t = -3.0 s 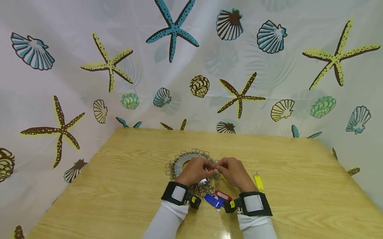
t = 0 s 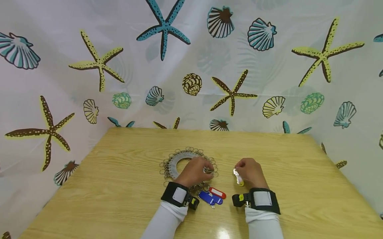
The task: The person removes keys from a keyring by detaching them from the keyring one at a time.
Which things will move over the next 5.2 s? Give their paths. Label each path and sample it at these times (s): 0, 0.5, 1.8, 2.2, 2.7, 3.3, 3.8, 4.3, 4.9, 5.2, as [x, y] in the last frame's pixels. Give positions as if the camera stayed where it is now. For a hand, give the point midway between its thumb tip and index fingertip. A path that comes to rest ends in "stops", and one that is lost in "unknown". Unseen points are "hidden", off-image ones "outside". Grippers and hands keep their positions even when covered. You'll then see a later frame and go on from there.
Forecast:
key with yellow tag: [239, 177] [243, 177] hidden [246, 174] stops
key with red tag: [217, 193] [217, 193] [217, 193] [218, 192] [212, 176] [214, 168] hidden hidden hidden hidden
left hand: [214, 171] [214, 172] [211, 167] [209, 165] [209, 166] stops
right hand: [236, 166] [241, 166] [215, 170] [209, 183] [211, 165] stops

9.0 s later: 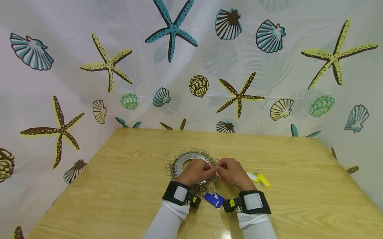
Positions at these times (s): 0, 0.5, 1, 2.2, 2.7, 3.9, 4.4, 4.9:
left hand: [211, 172] [214, 170] stops

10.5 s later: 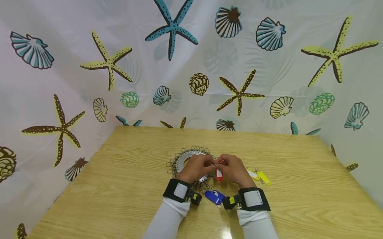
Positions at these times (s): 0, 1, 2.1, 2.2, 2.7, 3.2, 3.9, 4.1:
key with red tag: [219, 173] [219, 174] [219, 173] [219, 173] [220, 174] [236, 175] stops
right hand: [215, 162] [215, 162] [215, 162] [215, 162] [217, 162] [231, 164] [236, 163] [237, 164]

